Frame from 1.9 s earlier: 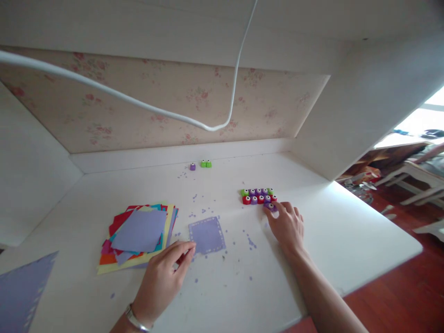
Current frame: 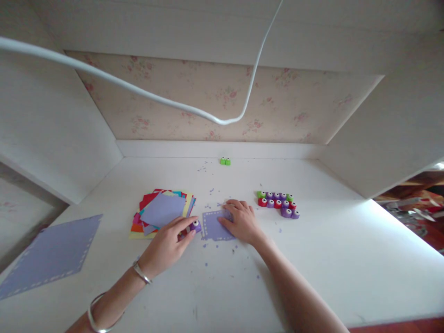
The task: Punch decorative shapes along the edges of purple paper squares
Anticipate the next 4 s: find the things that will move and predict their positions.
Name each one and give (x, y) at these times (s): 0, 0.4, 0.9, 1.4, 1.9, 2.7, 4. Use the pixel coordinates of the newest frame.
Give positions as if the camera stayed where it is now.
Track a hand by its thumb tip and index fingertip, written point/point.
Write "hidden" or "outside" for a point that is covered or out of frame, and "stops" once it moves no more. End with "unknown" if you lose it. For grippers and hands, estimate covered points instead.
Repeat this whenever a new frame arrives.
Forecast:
right hand: (222, 218)/(223, 207) (232, 214)/(232, 215) stops

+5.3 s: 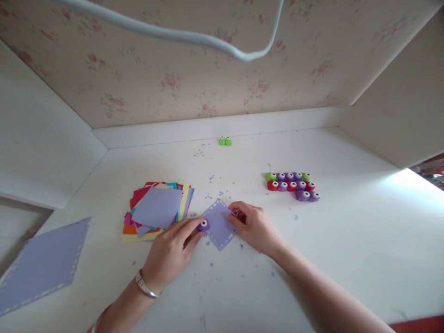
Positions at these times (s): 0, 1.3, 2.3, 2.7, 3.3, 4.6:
purple craft punch: (203, 225) (204, 228) (203, 226) (194, 225) (203, 224) (237, 211)
left hand: (200, 234)/(204, 219) (207, 221)/(205, 225) (209, 225)/(205, 222) (199, 227)/(197, 222) (202, 224)/(202, 216) (208, 232)/(212, 221)
right hand: (231, 216)/(228, 211) (232, 210)/(228, 214) (235, 212)/(230, 207) (239, 209)/(234, 204) (240, 203)/(237, 202) (237, 215)/(231, 206)

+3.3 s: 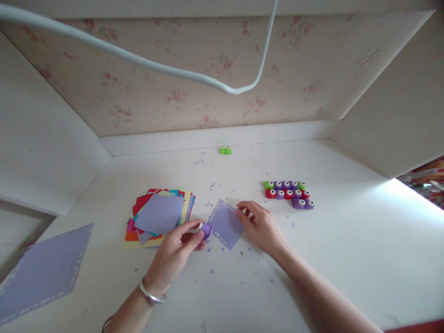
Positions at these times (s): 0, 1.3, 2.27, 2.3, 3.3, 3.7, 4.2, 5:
purple craft punch: (205, 229) (237, 217) (279, 208) (279, 207) stops
small purple paper square: (226, 224) (224, 224) (217, 233) (217, 233) (218, 235) (221, 234) (221, 238) (218, 244)
left hand: (204, 230)/(204, 223) (210, 238)/(214, 227) (209, 243)/(214, 228) (209, 242)/(215, 227) (211, 241)/(215, 225) (215, 239)/(216, 234) (214, 235)/(215, 231) (209, 229)/(207, 246)
right hand: (240, 210)/(237, 209) (237, 221)/(231, 212) (281, 210)/(278, 200) (281, 210)/(278, 200) (224, 241)/(218, 220) (226, 239)/(225, 227) (226, 233)/(228, 243) (227, 233)/(236, 251)

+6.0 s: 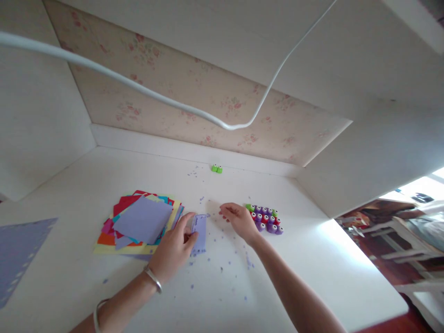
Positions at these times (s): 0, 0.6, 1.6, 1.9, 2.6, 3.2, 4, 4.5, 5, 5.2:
small purple paper square: (199, 233) (198, 232) (200, 232) (217, 225) (233, 212) (218, 225) (223, 227) (207, 239) (214, 235) (214, 238)
green craft punch: (219, 169) (220, 170) (213, 216) (212, 218) (210, 223) (200, 235) (199, 236) hidden hidden hidden
left hand: (196, 233)/(196, 216) (194, 234)/(203, 230) (198, 235)/(202, 223) (211, 228)/(212, 217) (212, 228)/(215, 218) (201, 242)/(203, 227) (207, 239)/(207, 231) (213, 236)/(209, 237) (211, 234)/(208, 243) (210, 235)/(209, 244)
right hand: (223, 208)/(219, 210) (217, 172)/(217, 169) (222, 222)/(219, 213) (224, 229)/(220, 227) (241, 217)/(238, 213) (219, 231)/(218, 219) (230, 222)/(228, 225) (216, 239)/(216, 236) (219, 235)/(219, 229) (219, 236)/(216, 229)

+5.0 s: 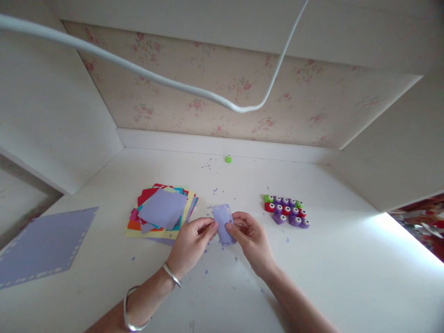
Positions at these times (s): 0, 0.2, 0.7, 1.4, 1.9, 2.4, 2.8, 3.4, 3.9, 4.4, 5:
small purple paper square: (224, 225) (224, 228) (221, 241) (228, 228) (234, 227) (233, 229) (232, 229) (230, 232) stops
green craft punch: hidden hidden hidden (209, 223) (210, 224) (220, 227) stops
left hand: (220, 224)/(219, 232) (219, 225)/(220, 234) (219, 224)/(217, 237) (222, 232)/(219, 242) (213, 227)/(214, 220) (216, 231)/(221, 223) (218, 232)/(223, 225) (219, 233)/(225, 225) (219, 231)/(223, 223) (220, 228)/(222, 219) (226, 223)/(223, 219)
right hand: (229, 225)/(230, 219) (228, 226)/(227, 219) (224, 230)/(223, 233) (232, 220)/(234, 230) (235, 218)/(234, 220) (235, 218)/(233, 221) (235, 219)/(233, 222) (232, 221)/(230, 227) (231, 225)/(229, 220) stops

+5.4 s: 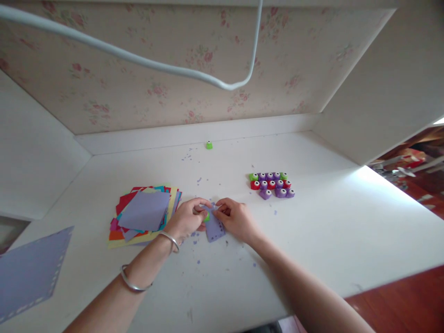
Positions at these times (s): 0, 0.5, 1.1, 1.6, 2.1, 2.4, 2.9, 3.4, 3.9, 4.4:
green craft punch: (206, 216) (206, 216) (206, 217) (206, 216) (206, 217) (206, 216) (203, 218) (193, 218) stops
left hand: (209, 213)/(212, 207) (209, 216)/(215, 210) (210, 214)/(213, 213) (207, 216)/(210, 213) (205, 217)/(209, 214) (208, 217)/(209, 214) (207, 215)/(209, 215) (194, 213)/(198, 210) (192, 218)/(191, 210) (191, 221)/(193, 214)

